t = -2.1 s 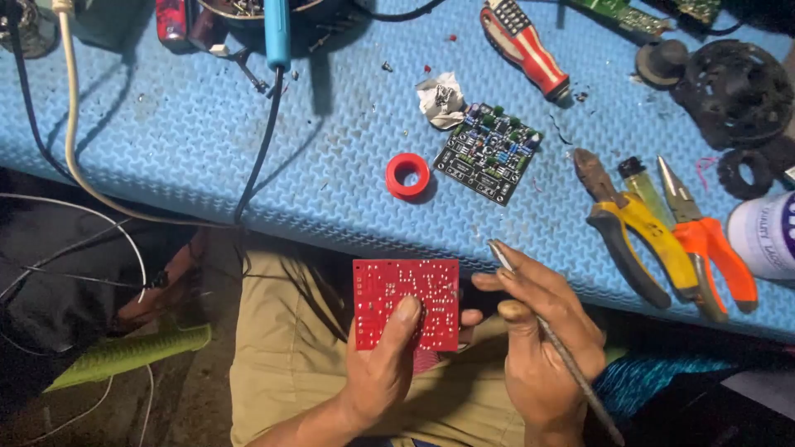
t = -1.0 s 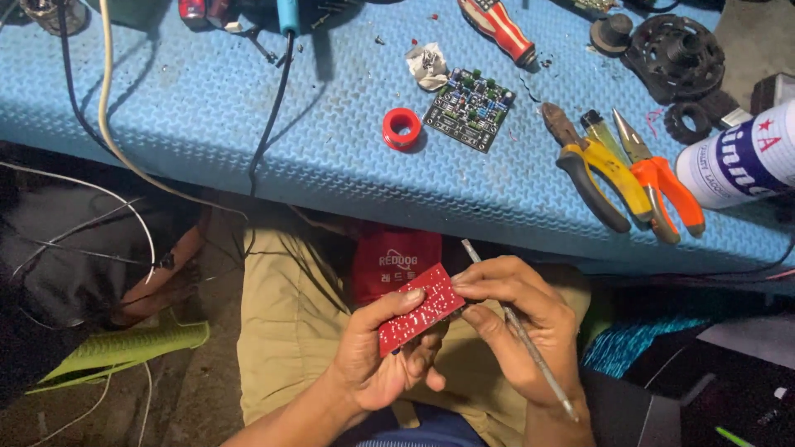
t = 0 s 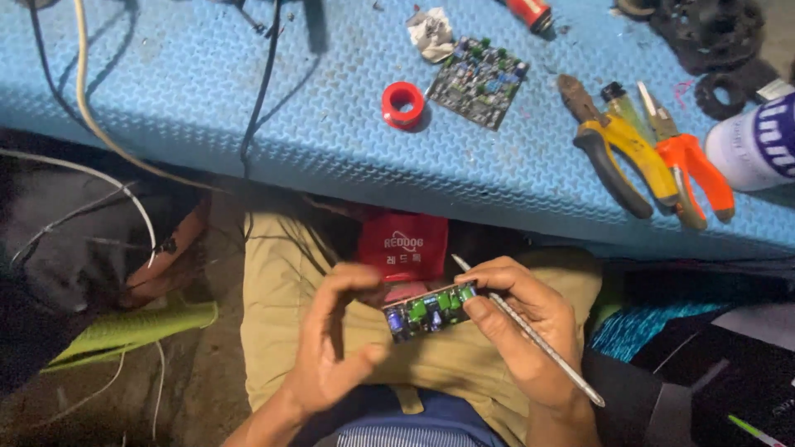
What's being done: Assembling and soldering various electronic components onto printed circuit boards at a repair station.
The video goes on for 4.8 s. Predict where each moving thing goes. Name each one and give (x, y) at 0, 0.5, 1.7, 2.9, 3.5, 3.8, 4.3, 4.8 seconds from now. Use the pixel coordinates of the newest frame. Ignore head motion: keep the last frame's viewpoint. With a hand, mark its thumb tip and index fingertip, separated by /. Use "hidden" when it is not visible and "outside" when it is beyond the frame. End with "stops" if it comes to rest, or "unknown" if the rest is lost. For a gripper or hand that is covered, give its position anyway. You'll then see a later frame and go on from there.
red-backed circuit board: (430, 310) (405, 304) (419, 318) stops
thin metal screwdriver shaft: (528, 330) (522, 341) (500, 375) (493, 376) stops
left hand: (380, 346)/(378, 282) (414, 307)/(423, 293) (431, 323)/(436, 300) (423, 320)/(431, 298) (426, 315)/(433, 296) (426, 315)/(435, 297) (425, 315)/(436, 299) (429, 321)/(436, 303)
right hand: (471, 301)/(461, 286) (502, 329)/(489, 304) (463, 357)/(471, 352) (471, 360)/(470, 354) (460, 358)/(460, 348) (463, 353)/(464, 349) (457, 356)/(457, 346) (463, 356)/(462, 350)

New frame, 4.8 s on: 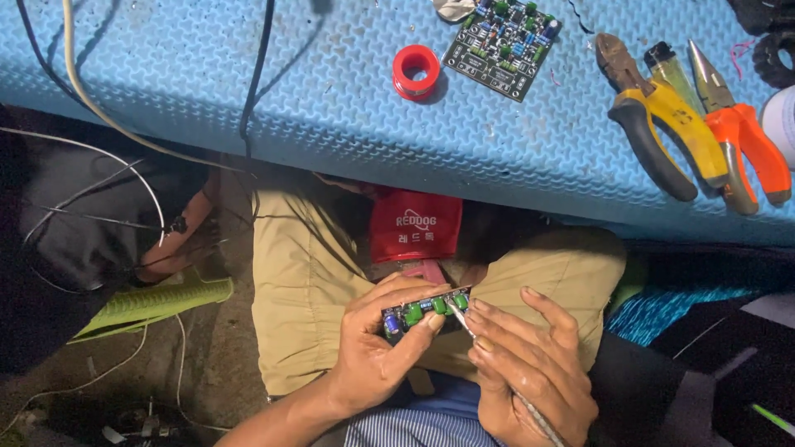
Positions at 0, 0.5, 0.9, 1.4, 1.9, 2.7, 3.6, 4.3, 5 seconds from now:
red-backed circuit board: (426, 312) (425, 311) (426, 311) (426, 307) (425, 306) (419, 305) (425, 311) (428, 307) (418, 295)
thin metal screwdriver shaft: (506, 375) (493, 379) (495, 378) (495, 371) (499, 364) (478, 369) (479, 369) (477, 367) (549, 370)
left hand: (439, 314)/(448, 296) (437, 314)/(447, 297) (437, 316)/(445, 297) (437, 311)/(445, 290) (435, 308)/(445, 290) (429, 303)/(439, 285) (441, 311)/(447, 291) (441, 305)/(451, 287) (417, 322)/(430, 300)
right hand: (476, 356)/(475, 349) (468, 361)/(466, 351) (470, 365)/(472, 348) (470, 355)/(472, 342) (478, 350)/(481, 338) (464, 360)/(468, 351) (464, 352)/(466, 340) (464, 344)/(461, 338) (522, 363)/(509, 333)

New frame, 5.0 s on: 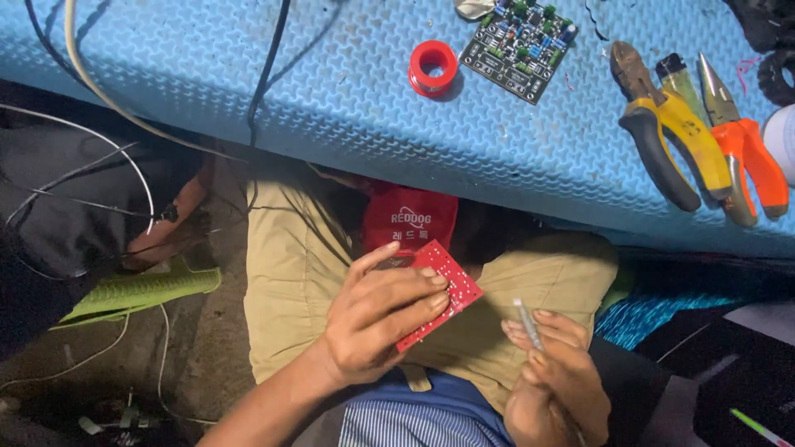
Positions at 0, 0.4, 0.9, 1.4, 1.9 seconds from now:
red-backed circuit board: (429, 296) (420, 297) (448, 316) (429, 253) (456, 213)
thin metal screwdriver shaft: (550, 372) (545, 355) (523, 347) (721, 69) (669, 24)
left hand: (427, 323)/(440, 301) (424, 322)/(441, 316) (427, 356)/(472, 331) (420, 253)/(418, 201) (448, 218)/(443, 160)
right hand: (521, 365)/(508, 335) (515, 333)/(521, 341) (498, 338)/(508, 330) (687, 78)/(714, 65) (546, 216)/(547, 180)

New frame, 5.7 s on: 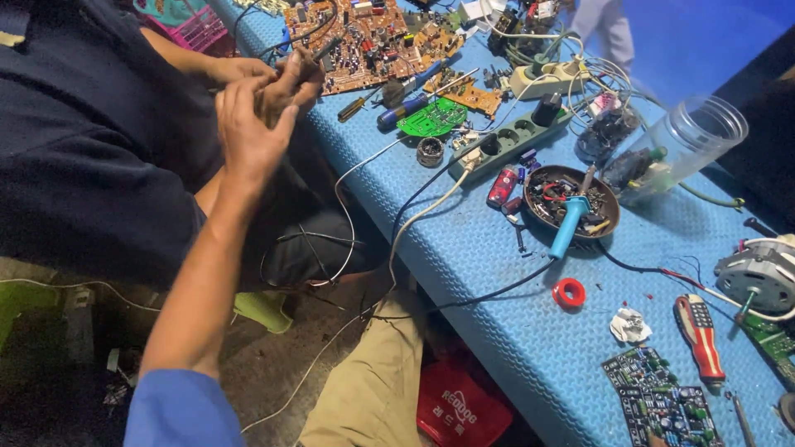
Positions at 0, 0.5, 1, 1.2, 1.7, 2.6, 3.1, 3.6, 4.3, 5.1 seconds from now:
left hand: (291, 107)/(268, 83) (314, 102)/(308, 76) (356, 142)/(352, 127) (361, 163)/(360, 147) (361, 176)/(361, 163) (294, 122)/(285, 107) (327, 234)/(333, 231) (384, 284)/(386, 276) (434, 332)/(436, 332) (534, 403)/(536, 392)

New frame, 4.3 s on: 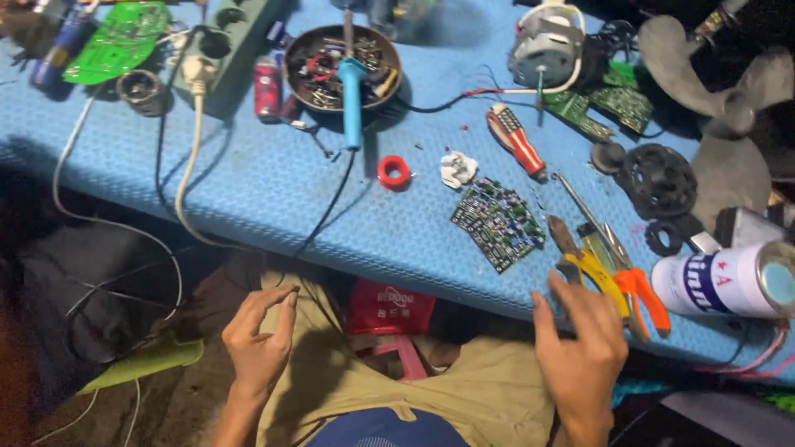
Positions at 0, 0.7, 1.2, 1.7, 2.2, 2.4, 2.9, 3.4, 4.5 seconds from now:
red-backed circuit board: (507, 236) (513, 242) (487, 280) (437, 243) stops
left hand: (290, 295)/(292, 293) (408, 299)/(407, 288) (464, 272)/(465, 247) (423, 243)/(425, 226) (416, 235)/(422, 220) (417, 234)/(421, 219) (418, 236)/(420, 221) (417, 235)/(419, 217) (430, 231)/(426, 210)
right hand: (540, 293)/(552, 278) (498, 260)/(547, 235) (469, 309)/(516, 286) unknown

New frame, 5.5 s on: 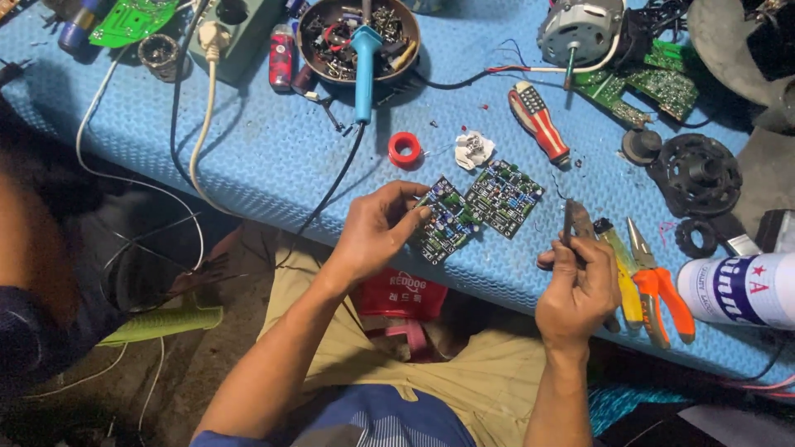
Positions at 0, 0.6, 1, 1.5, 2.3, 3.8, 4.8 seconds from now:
red-backed circuit board: (441, 221) (441, 221) (442, 221) (446, 222) (465, 226) (473, 234) (477, 241)
thin metal screwdriver shaft: (568, 242) (560, 238) (558, 236) (571, 220) stops
left hand: (421, 213)/(426, 193) (422, 214)/(425, 192) (421, 212)/(426, 192) (421, 211)/(428, 192) (428, 221)/(434, 207) (425, 233)/(446, 226) (443, 226)/(435, 203)
right hand: (570, 242)/(568, 242) (563, 242)/(559, 241) (564, 239)/(557, 239) (576, 227)/(585, 220) (502, 250)/(534, 250) (496, 237)/(510, 242) (489, 248)/(495, 244)

